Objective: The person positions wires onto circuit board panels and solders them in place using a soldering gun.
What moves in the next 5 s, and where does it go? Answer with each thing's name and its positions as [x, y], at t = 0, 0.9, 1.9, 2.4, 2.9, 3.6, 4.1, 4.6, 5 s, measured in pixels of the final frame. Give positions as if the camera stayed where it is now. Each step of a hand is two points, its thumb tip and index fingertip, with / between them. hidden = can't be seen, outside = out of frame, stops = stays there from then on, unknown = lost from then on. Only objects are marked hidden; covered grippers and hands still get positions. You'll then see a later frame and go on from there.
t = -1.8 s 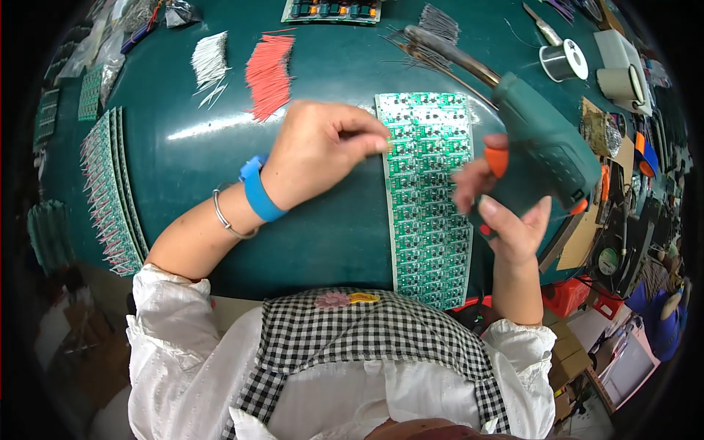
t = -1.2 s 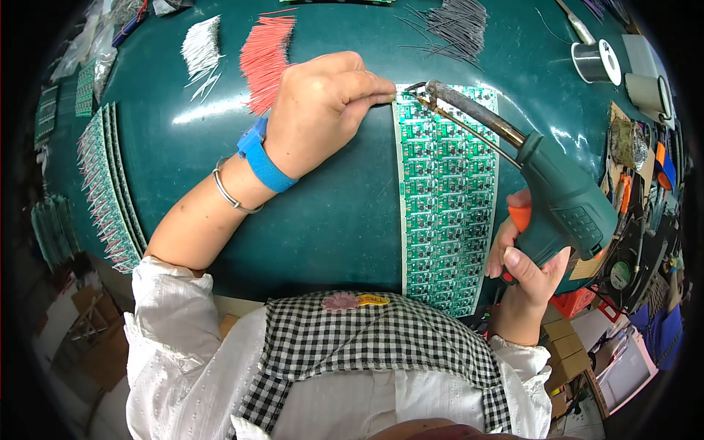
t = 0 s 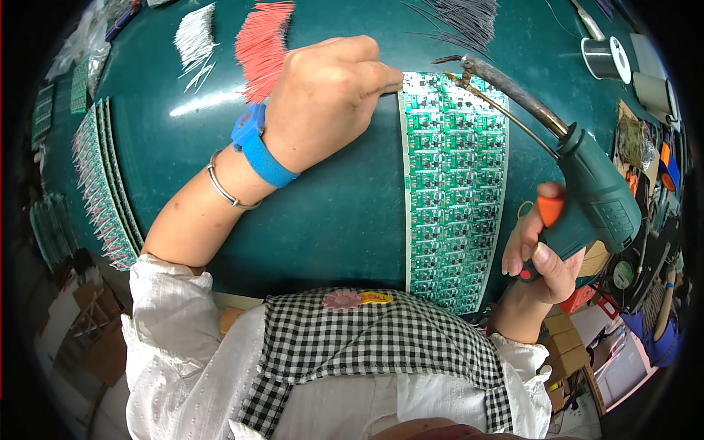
green soldering gun: [594, 189] [609, 204] [635, 267] [642, 250] [641, 172] [640, 93] [659, 137] [646, 125] [643, 149]
foil-lined yellowish tip-cleaning lump: [638, 143] [638, 143] [638, 143] [638, 143] [638, 143] [621, 119] stops
left hand: [378, 83]/[392, 83] [375, 84]/[391, 82] [374, 81]/[380, 74] [375, 81]/[382, 76] [372, 81]/[381, 75] [374, 82]/[380, 77] [376, 82]/[380, 77] [382, 80]/[385, 76] [367, 81]/[371, 76]
right hand: [543, 246]/[540, 178] [563, 256]/[560, 184] [617, 264]/[629, 236] [623, 247]/[633, 224] [628, 186]/[651, 183] [632, 118]/[655, 113] [639, 134]/[660, 144] [621, 126]/[649, 132] [611, 136]/[634, 139]

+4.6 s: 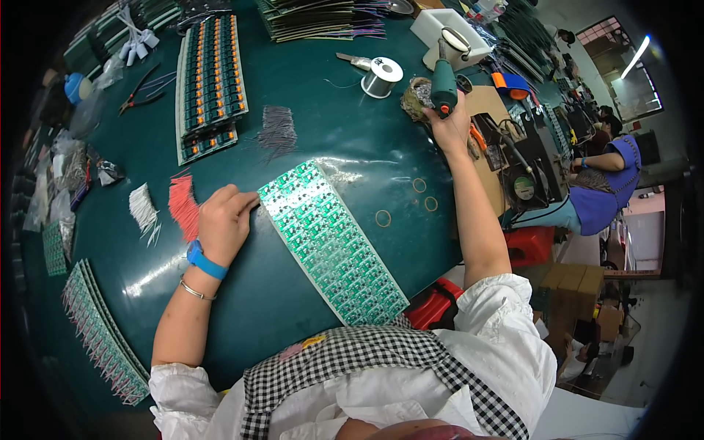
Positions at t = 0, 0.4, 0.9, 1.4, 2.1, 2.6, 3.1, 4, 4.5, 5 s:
green soldering gun: [443, 86] [438, 106] [405, 185] [389, 212] [385, 210] [387, 210] [389, 202] [383, 209] [387, 203] [391, 204]
left hand: [253, 201]/[253, 198] [245, 205]/[245, 201] [260, 203]/[260, 200] [263, 211]/[264, 207] [263, 212]/[265, 205] [264, 212]/[265, 206] [263, 212]/[265, 205] [262, 211]/[264, 207] [260, 213]/[262, 212] [259, 208]/[259, 205]
right hand: [428, 107]/[449, 87] [410, 123]/[428, 107] [397, 236]/[377, 202] [370, 261]/[367, 233] [368, 257]/[371, 239] [373, 256]/[366, 229] [375, 251]/[367, 223] [369, 256]/[365, 232] [373, 252]/[364, 224] [377, 254]/[367, 226]

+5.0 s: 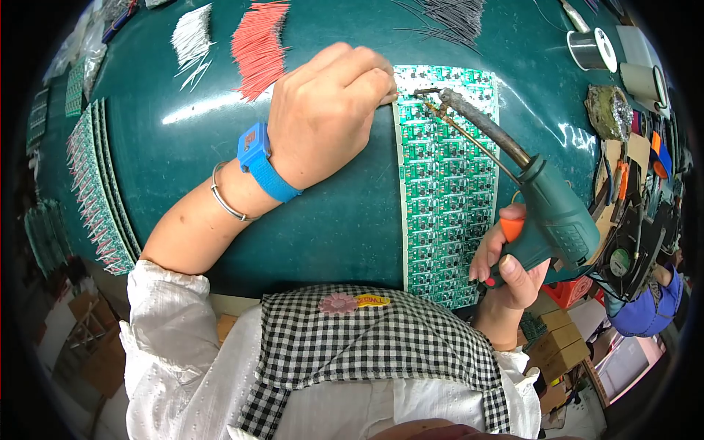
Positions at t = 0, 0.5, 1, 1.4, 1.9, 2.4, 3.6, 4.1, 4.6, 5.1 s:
green soldering gun: [558, 211] [550, 210] [550, 226] [543, 226] [556, 226] [549, 239] [558, 253] [541, 243] [550, 240] [555, 247]
left hand: [380, 90]/[385, 88] [381, 95]/[389, 92] [375, 108]/[387, 114] [373, 110]/[388, 113] [371, 110]/[384, 116] [373, 134]/[388, 138] [371, 126]/[381, 136] [378, 125]/[397, 130] stops
right hand: [509, 260]/[507, 203] [501, 257]/[502, 203] [501, 270]/[504, 223] [494, 266]/[499, 231] [509, 271]/[510, 214] [501, 281]/[504, 231] [511, 291]/[516, 238] [490, 280]/[498, 235] [498, 280]/[503, 231] [504, 290]/[510, 231]

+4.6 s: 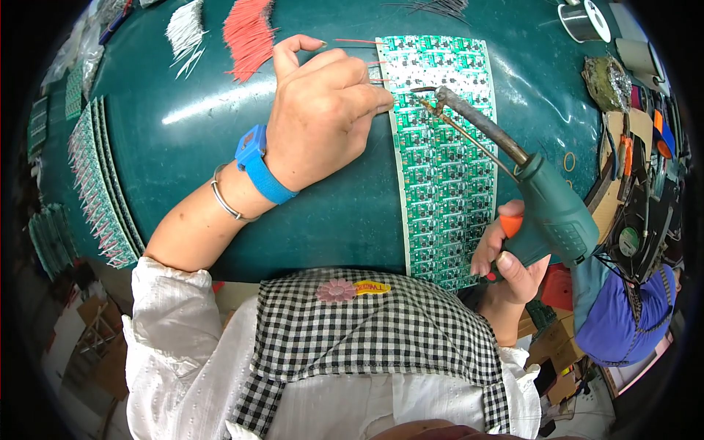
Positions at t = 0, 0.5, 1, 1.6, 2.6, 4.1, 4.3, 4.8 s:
green soldering gun: [556, 209] [562, 216] [551, 229] [548, 224] [544, 238] [649, 203] [646, 222] [630, 230]
left hand: [370, 100]/[383, 108] [369, 98]/[385, 103] [378, 119]/[386, 129] [377, 122]/[391, 126] [378, 140]/[394, 143] [359, 135]/[366, 139] [288, 119]/[289, 120] [258, 65]/[247, 59]
right hand: [504, 253]/[506, 203] [511, 263]/[513, 203] [502, 273]/[506, 218] [497, 268]/[502, 227] [498, 280]/[503, 231] [626, 196]/[630, 171] [619, 219]/[614, 200] [591, 242]/[603, 195]

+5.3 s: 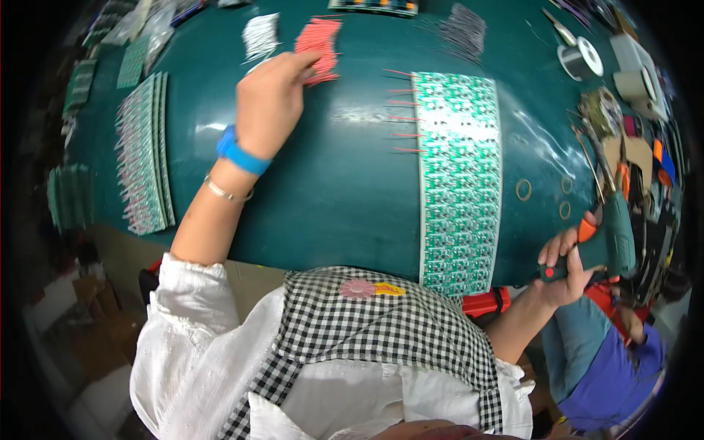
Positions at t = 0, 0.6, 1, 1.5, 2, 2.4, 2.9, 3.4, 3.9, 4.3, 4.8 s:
green soldering gun: [616, 233] [594, 225] [585, 231] [542, 222] [543, 259] [537, 259] [534, 253] [545, 253] [545, 258] [538, 268] [535, 267]
small bunch of red wires: [317, 68] [360, 113] [392, 150] [469, 220] [420, 167] [420, 164] [423, 164] [424, 164] [421, 165] hidden hidden
left hand: [308, 68]/[319, 56] [313, 103]/[320, 96] [386, 151]/[393, 151] [473, 222]/[471, 223] [413, 169]/[421, 162] [411, 163]/[421, 158] [412, 167]/[424, 161] [413, 167]/[423, 161] [411, 164]/[418, 160] [408, 179]/[423, 178] [407, 181]/[424, 178]
right hand: [577, 248]/[587, 208] [559, 249]/[567, 212] [541, 257]/[555, 204] [493, 264]/[507, 205] [507, 292]/[511, 249] [491, 297]/[494, 255] [486, 292]/[492, 259] [504, 290]/[506, 250] [503, 295]/[506, 253] [495, 302]/[500, 267] [488, 302]/[498, 262]

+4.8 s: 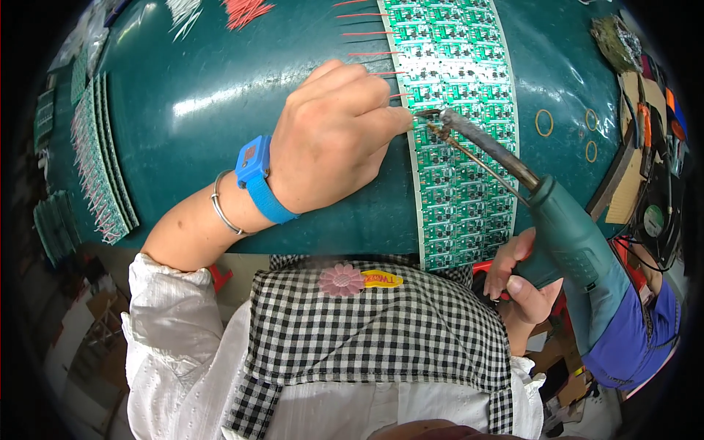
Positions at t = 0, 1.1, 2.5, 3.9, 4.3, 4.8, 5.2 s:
green soldering gun: [568, 233] [567, 250] [576, 255] [567, 263] [557, 271] [549, 272] [558, 273]
left hand: [389, 124]/[411, 117] [386, 146]/[403, 145] [387, 141]/[407, 138] [387, 163]/[413, 160] [387, 184]/[413, 184] [390, 177]/[414, 176] [389, 177]/[413, 179]
right hand: [509, 279]/[519, 224] [520, 295]/[525, 239] [528, 299]/[531, 238] [521, 304]/[523, 246] [510, 308]/[520, 255] [501, 307]/[508, 261] [512, 309]/[515, 260]

